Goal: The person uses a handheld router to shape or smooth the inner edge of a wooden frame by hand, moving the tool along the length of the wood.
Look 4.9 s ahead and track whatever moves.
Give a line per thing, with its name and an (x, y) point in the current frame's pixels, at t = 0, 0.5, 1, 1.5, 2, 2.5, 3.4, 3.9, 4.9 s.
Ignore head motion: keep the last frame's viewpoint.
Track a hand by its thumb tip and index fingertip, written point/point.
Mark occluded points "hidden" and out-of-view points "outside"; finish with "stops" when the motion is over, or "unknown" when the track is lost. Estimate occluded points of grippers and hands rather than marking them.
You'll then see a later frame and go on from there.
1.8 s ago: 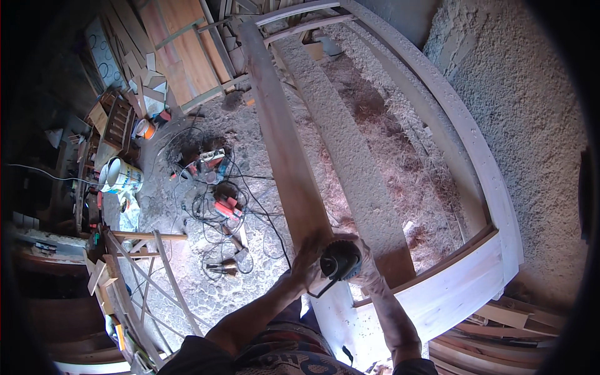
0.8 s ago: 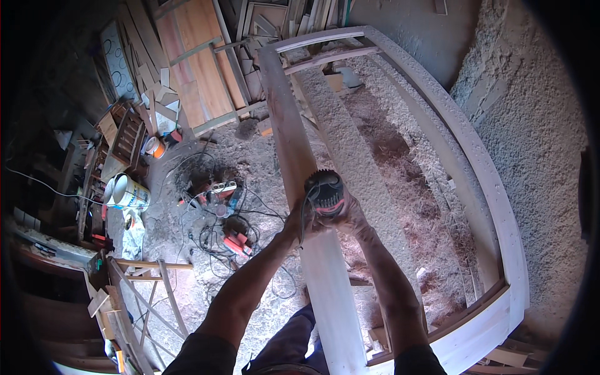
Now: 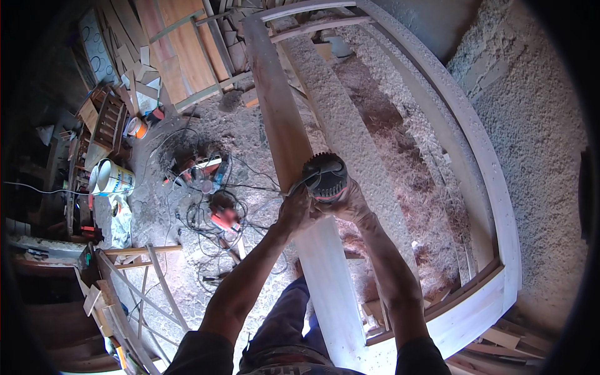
black and red handheld router: (325, 179) (341, 249) (354, 275) (359, 292) (371, 321) (372, 323) (367, 300) (368, 311) (373, 324)
left hand: (326, 214)/(316, 179) (332, 273)/(330, 246) (344, 293)/(339, 268) (353, 311)/(344, 284) (360, 321)/(358, 309) (358, 329)/(356, 313) (355, 302)/(351, 291) (356, 316)/(350, 300) (360, 332)/(356, 318)
right hand: (314, 207)/(321, 175) (333, 283)/(344, 246) (340, 301)/(348, 267) (345, 316)/(353, 287) (358, 335)/(364, 313) (362, 329)/(363, 313) (349, 318)/(355, 293) (353, 330)/(358, 302) (368, 322)/(361, 310)

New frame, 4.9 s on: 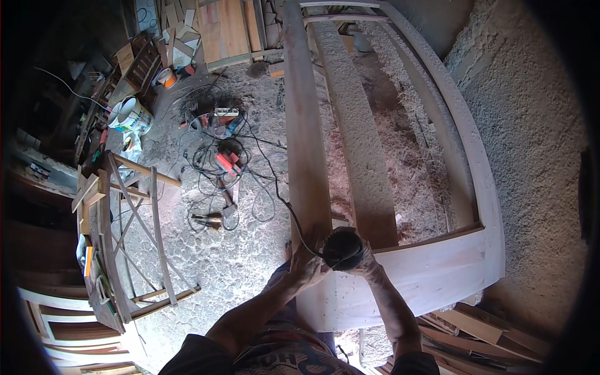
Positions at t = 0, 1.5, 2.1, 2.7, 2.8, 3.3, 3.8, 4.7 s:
black and red handheld router: (343, 249) (341, 234) (345, 255) (340, 254) (341, 253) (333, 204) (329, 137) (318, 65)
left hand: (329, 259)/(327, 233) (329, 250)/(322, 223) (333, 278)/(331, 256) (321, 263)/(320, 237) (318, 260)/(319, 236) (322, 208)/(320, 191) (321, 135)/(327, 130) (316, 83)/(312, 65)
right hand: (338, 244)/(333, 234) (325, 249)/(330, 220) (336, 258)/(332, 239) (331, 253)/(330, 237) (331, 251)/(331, 234) (313, 224)/(325, 194) (311, 157)/(322, 133) (304, 73)/(313, 60)

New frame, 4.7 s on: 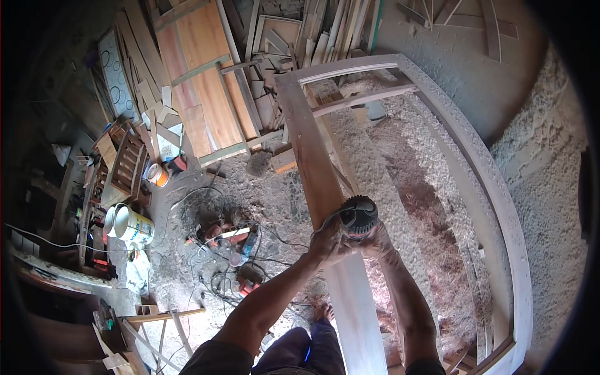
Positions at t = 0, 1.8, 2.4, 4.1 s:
black and red handheld router: (358, 218) (295, 87) (292, 78) (324, 83)
left hand: (358, 245)/(348, 212) (297, 114)/(296, 97) (294, 99)/(295, 94) (312, 80)/(320, 83)
right hand: (344, 243)/(350, 212) (290, 93)/(296, 83) (287, 85)/(295, 76) (310, 90)/(325, 80)

